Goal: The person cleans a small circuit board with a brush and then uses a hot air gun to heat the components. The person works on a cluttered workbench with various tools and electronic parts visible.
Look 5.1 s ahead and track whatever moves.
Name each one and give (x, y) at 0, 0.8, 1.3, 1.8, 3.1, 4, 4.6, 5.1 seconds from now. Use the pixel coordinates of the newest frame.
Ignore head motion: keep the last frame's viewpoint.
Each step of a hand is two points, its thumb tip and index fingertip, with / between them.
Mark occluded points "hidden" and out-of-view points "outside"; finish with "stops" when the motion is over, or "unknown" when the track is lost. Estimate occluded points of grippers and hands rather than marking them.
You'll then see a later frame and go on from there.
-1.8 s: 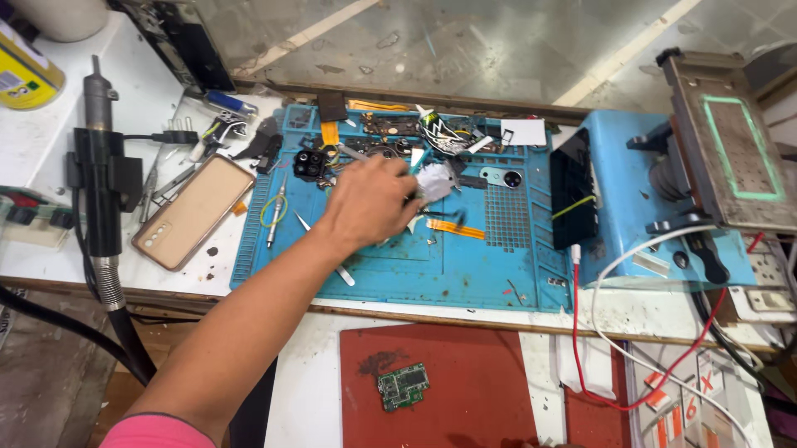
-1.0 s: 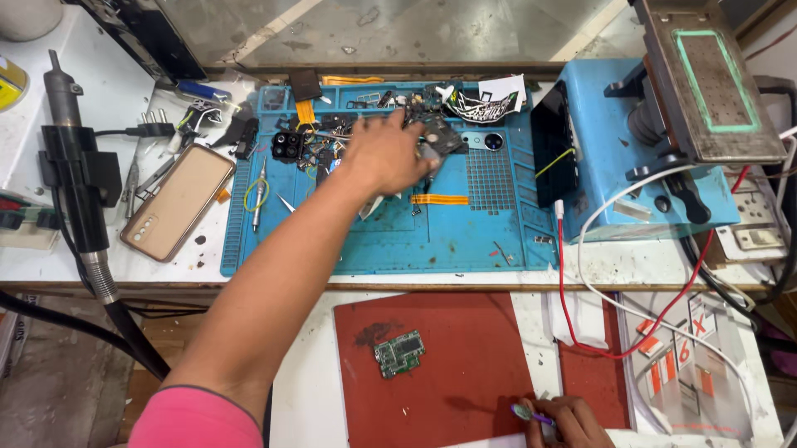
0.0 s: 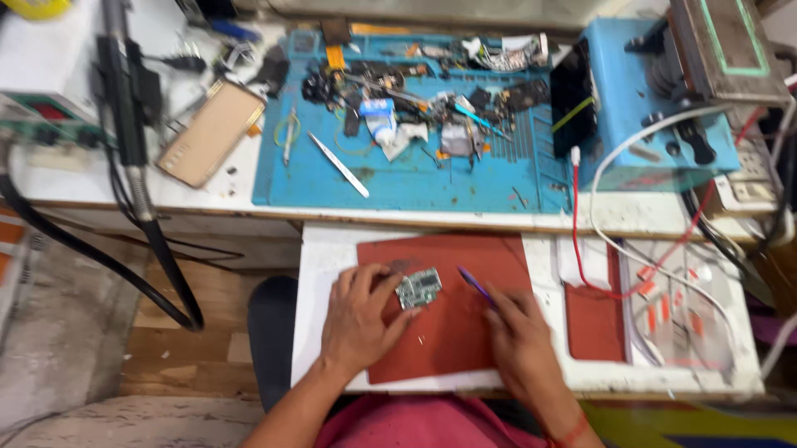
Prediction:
purple toothbrush: (481, 290) (432, 298) (424, 295) (423, 297) outside (621, 318) (471, 270) (451, 301)
left hand: (415, 313)/(399, 276) (408, 314)/(398, 276) (413, 312)/(397, 278) (412, 311)/(397, 279) (406, 306)/(388, 277) (419, 307)/(398, 272) (374, 328)/(376, 315) (224, 408)/(217, 391)
right hand: (491, 314)/(488, 288) (441, 316)/(434, 296) (438, 315)/(428, 294) (437, 328)/(426, 302) (786, 352)/(787, 362) (682, 365)/(688, 346) (465, 288)/(464, 261) (467, 307)/(463, 292)

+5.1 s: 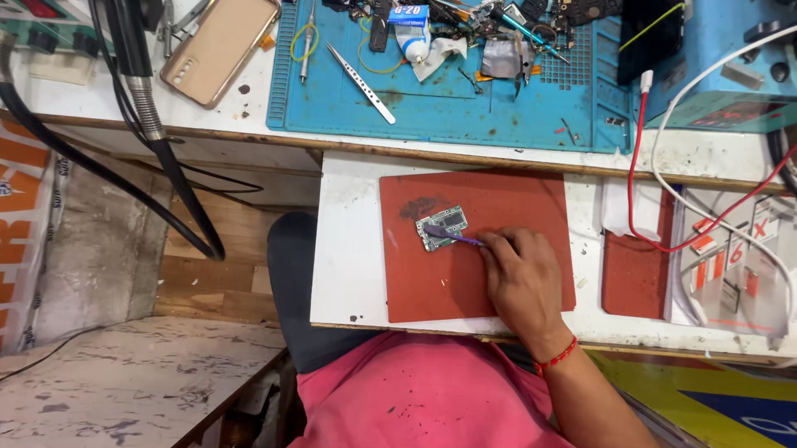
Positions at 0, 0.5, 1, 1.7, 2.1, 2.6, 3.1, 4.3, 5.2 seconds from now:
small green circuit board: (442, 228) (442, 228) (442, 228) (430, 232) (426, 231) (424, 225) (424, 219) (428, 217) (433, 215)
purple toothbrush: (467, 240) (468, 234) (451, 236) (442, 251) (454, 233) (438, 247) (441, 241) (454, 223) (441, 234)
left hand: (232, 335)/(226, 319) (250, 338)/(230, 320) (419, 276)/(390, 221) (426, 260)/(410, 208) (424, 262)/(411, 212) (429, 255)/(409, 206) (422, 250)/(405, 209) (424, 246)/(409, 208) (433, 245)/(413, 206)
right hand: (483, 247)/(480, 232) (495, 265)/(473, 232) (493, 269)/(465, 229) (486, 285)/(449, 249) (487, 287)/(451, 248) (482, 276)/(448, 237) (485, 268)/(451, 231) (484, 260)/(455, 222) (482, 280)/(449, 236)

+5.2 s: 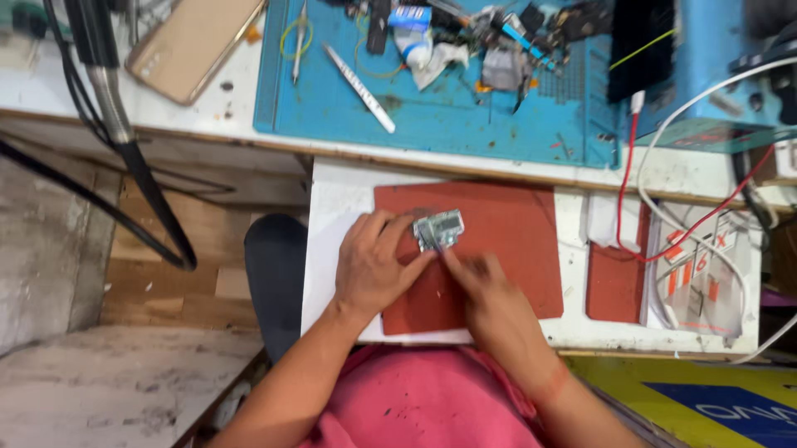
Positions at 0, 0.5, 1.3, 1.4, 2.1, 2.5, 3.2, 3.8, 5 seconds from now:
small green circuit board: (438, 230) (435, 229) (455, 225) (458, 226) (456, 227) (456, 229) (451, 240) stops
purple toothbrush: (440, 246) (445, 245) (445, 252) (482, 234) (475, 236) (484, 235) (484, 232) (484, 239) (490, 230)
left hand: (433, 259)/(414, 219) (429, 259)/(419, 221) (431, 260)/(423, 215) (446, 258)/(441, 206) (456, 250)/(439, 215) (455, 253)/(441, 215) (444, 264)/(428, 230) (449, 262)/(434, 223) (447, 259)/(436, 223)
right hand: (480, 293)/(448, 249) (477, 278)/(449, 239) (483, 297)/(452, 250) (499, 288)/(472, 244) (502, 282)/(474, 237) (511, 284)/(473, 243) (498, 277)/(475, 238) (507, 277)/(484, 235) (502, 282)/(477, 243)

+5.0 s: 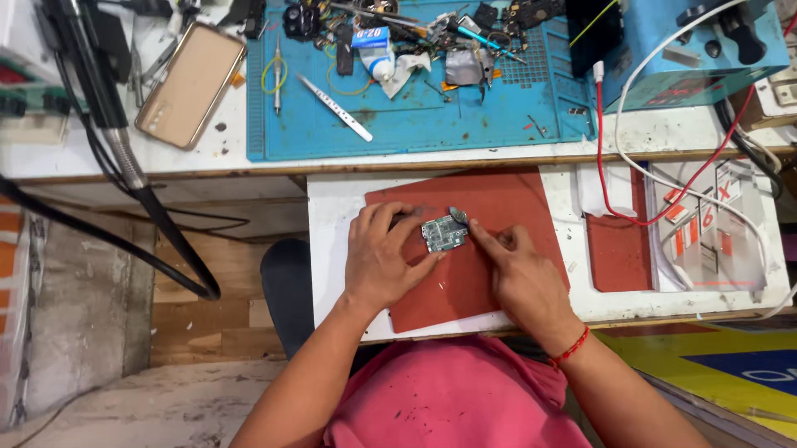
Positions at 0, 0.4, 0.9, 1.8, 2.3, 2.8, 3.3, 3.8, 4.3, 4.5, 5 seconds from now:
purple toothbrush: (467, 221) (453, 245) (425, 242) (464, 256) (532, 235) (540, 247) stops
black hot air gun with hose: (90, 65) (90, 65) (90, 65) (90, 65) (90, 65) (139, 100) (424, 251) (349, 264) (366, 268) (372, 281) (361, 280)
left hand: (437, 256)/(421, 223) (437, 260)/(420, 216) (437, 263)/(418, 204) (445, 266)/(434, 227) (262, 177)/(179, 163) (171, 150)/(143, 133) (394, 311)/(362, 288) (377, 242)/(386, 240) (382, 242)/(387, 234) (388, 254)/(392, 242) (383, 255)/(382, 242)
right hand: (495, 272)/(465, 236) (484, 264)/(456, 230) (484, 283)/(448, 246) (502, 288)/(468, 251) (548, 243)/(553, 219) (528, 243)/(563, 211) (449, 268)/(454, 235) (489, 241)/(476, 200) (471, 239)/(460, 208) (469, 236)/(452, 208) (464, 235)/(450, 210)

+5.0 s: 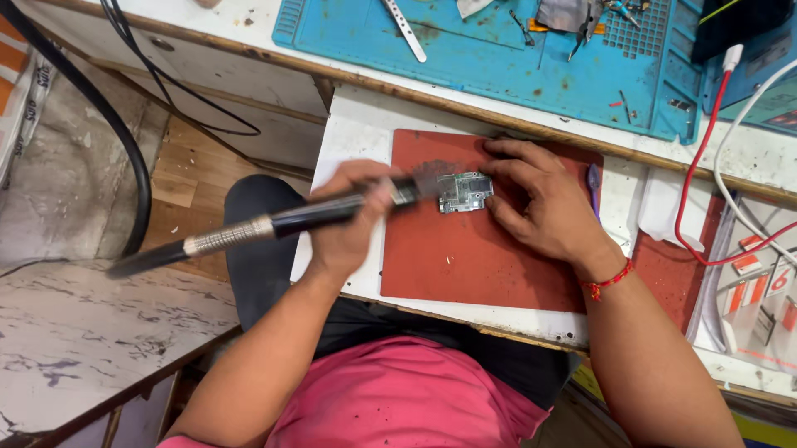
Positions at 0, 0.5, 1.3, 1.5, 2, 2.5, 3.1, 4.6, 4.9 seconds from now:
black hot air gun with hose: (355, 205) (355, 205) (367, 225) (364, 223) (355, 209) (364, 206) stops
left hand: (391, 191)/(395, 177) (401, 200)/(401, 181) (399, 207)/(399, 191) (396, 200)/(397, 188) (396, 194)/(392, 182) (408, 207)/(405, 180) (411, 207)/(407, 184) (407, 203)/(402, 182) (405, 200)/(401, 182)

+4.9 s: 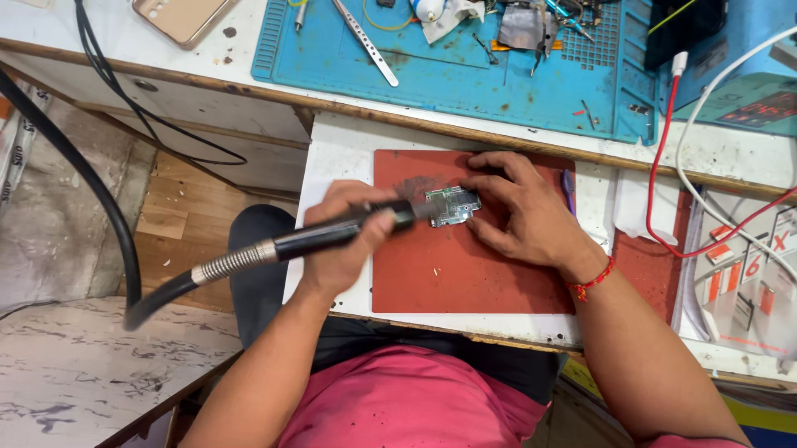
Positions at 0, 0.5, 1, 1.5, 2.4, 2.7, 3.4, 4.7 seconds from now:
black hot air gun with hose: (351, 230) (362, 245) (330, 241) (327, 244) (327, 235) (341, 242) (356, 249) (346, 239)
left hand: (391, 216)/(386, 198) (397, 229)/(392, 208) (376, 234)/(369, 213) (373, 234)/(366, 214) (378, 228)/(370, 208) (386, 233)/(378, 209) (398, 238)/(385, 209) (396, 240)/(386, 215)
right hand: (477, 225)/(466, 182) (478, 223)/(471, 180) (476, 224)/(468, 183) (474, 228)/(466, 188) (479, 219)/(465, 185) (476, 220)/(465, 187) (474, 220)/(467, 184) (482, 206)/(471, 174)

